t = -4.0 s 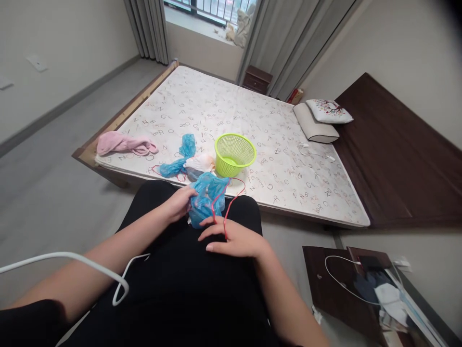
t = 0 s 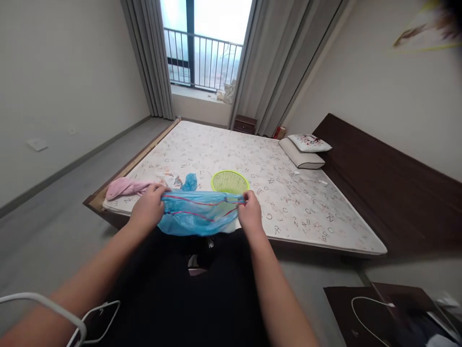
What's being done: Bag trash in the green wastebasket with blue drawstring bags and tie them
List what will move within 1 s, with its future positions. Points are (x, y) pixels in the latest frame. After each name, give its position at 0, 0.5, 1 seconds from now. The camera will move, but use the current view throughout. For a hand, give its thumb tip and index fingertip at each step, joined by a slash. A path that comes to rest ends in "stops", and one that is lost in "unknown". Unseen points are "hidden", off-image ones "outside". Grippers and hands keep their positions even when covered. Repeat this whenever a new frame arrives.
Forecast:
blue drawstring trash bag: (199, 213) (198, 219) (200, 225)
left hand: (159, 201)/(171, 191) (148, 205)/(150, 196) (143, 217)/(149, 204)
right hand: (240, 203)/(240, 199) (237, 211)/(238, 210) (254, 210)/(257, 213)

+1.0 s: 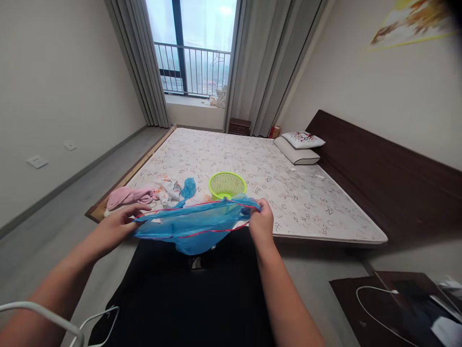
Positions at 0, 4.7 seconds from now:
blue drawstring trash bag: (198, 226) (222, 208)
green plastic wastebasket: (227, 187) (225, 203)
left hand: (143, 221)/(148, 210) (204, 193)/(200, 191)
right hand: (248, 207)/(252, 210) (243, 195)/(243, 187)

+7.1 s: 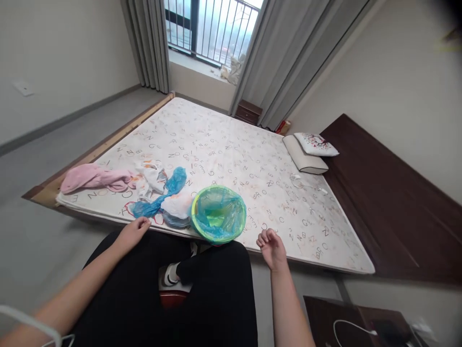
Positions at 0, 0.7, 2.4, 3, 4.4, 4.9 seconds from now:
blue drawstring trash bag: (219, 214) (219, 214) (217, 211) (219, 215) (221, 222) (210, 219)
crumpled white and gray trash bundle: (178, 208) (179, 209) (221, 219) stops
left hand: (152, 222)/(149, 227) (175, 215)/(174, 210) unknown
right hand: (271, 232)/(273, 242) (233, 247)/(239, 257) (241, 226)/(240, 223) (247, 229)/(245, 231) (244, 218)/(245, 216) (239, 217)/(236, 218)

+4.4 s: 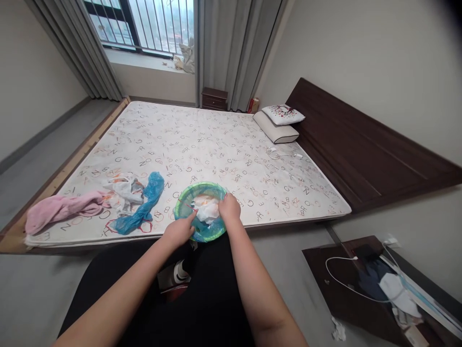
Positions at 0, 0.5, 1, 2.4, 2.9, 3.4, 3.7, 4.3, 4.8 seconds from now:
blue drawstring trash bag: (203, 213) (190, 213) (190, 216) (196, 212) (197, 208) (196, 210) (194, 212) (192, 216) (191, 220)
left hand: (190, 227)/(195, 210) (183, 204)/(183, 203) (166, 197)/(164, 201) (163, 192)/(163, 193) (167, 193)/(163, 196) (160, 204)/(156, 211) (142, 194)/(140, 204) (157, 207)/(152, 213) (167, 201)/(161, 209)
right hand: (223, 202)/(223, 200) (216, 202)/(215, 204) (224, 204)/(222, 205) (226, 218)/(223, 217) (250, 199)/(251, 196) (271, 197)/(265, 192) (258, 198)/(255, 196) (258, 197)/(261, 194) (208, 216)/(205, 216)

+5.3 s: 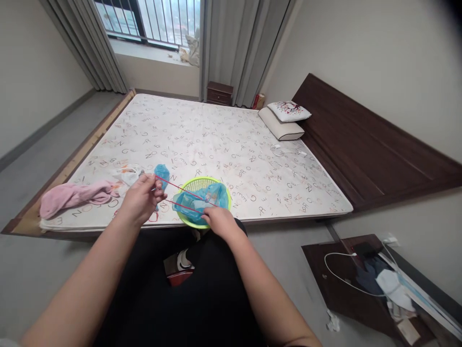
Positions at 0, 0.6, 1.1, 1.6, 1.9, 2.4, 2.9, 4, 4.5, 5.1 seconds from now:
blue drawstring trash bag: (200, 203) (202, 207) (210, 206) (202, 204) (203, 207) (208, 209) (205, 210) (206, 206) stops
left hand: (163, 175)/(158, 182) (205, 197)/(199, 186) (209, 204)/(214, 195) (224, 220)/(224, 218) (224, 223)/(221, 230) (202, 194)/(201, 199) (197, 195)/(196, 198) (196, 202)/(199, 204) (197, 206)/(201, 209) (197, 210)/(202, 213)
right hand: (202, 217)/(203, 219) (196, 189)/(194, 194) (232, 169)/(234, 178) (221, 175)/(223, 180) (220, 175)/(220, 182) (236, 182)/(234, 182) (218, 219)/(210, 212) (205, 204)/(204, 202) (203, 199)/(202, 202) (202, 206)/(205, 208)

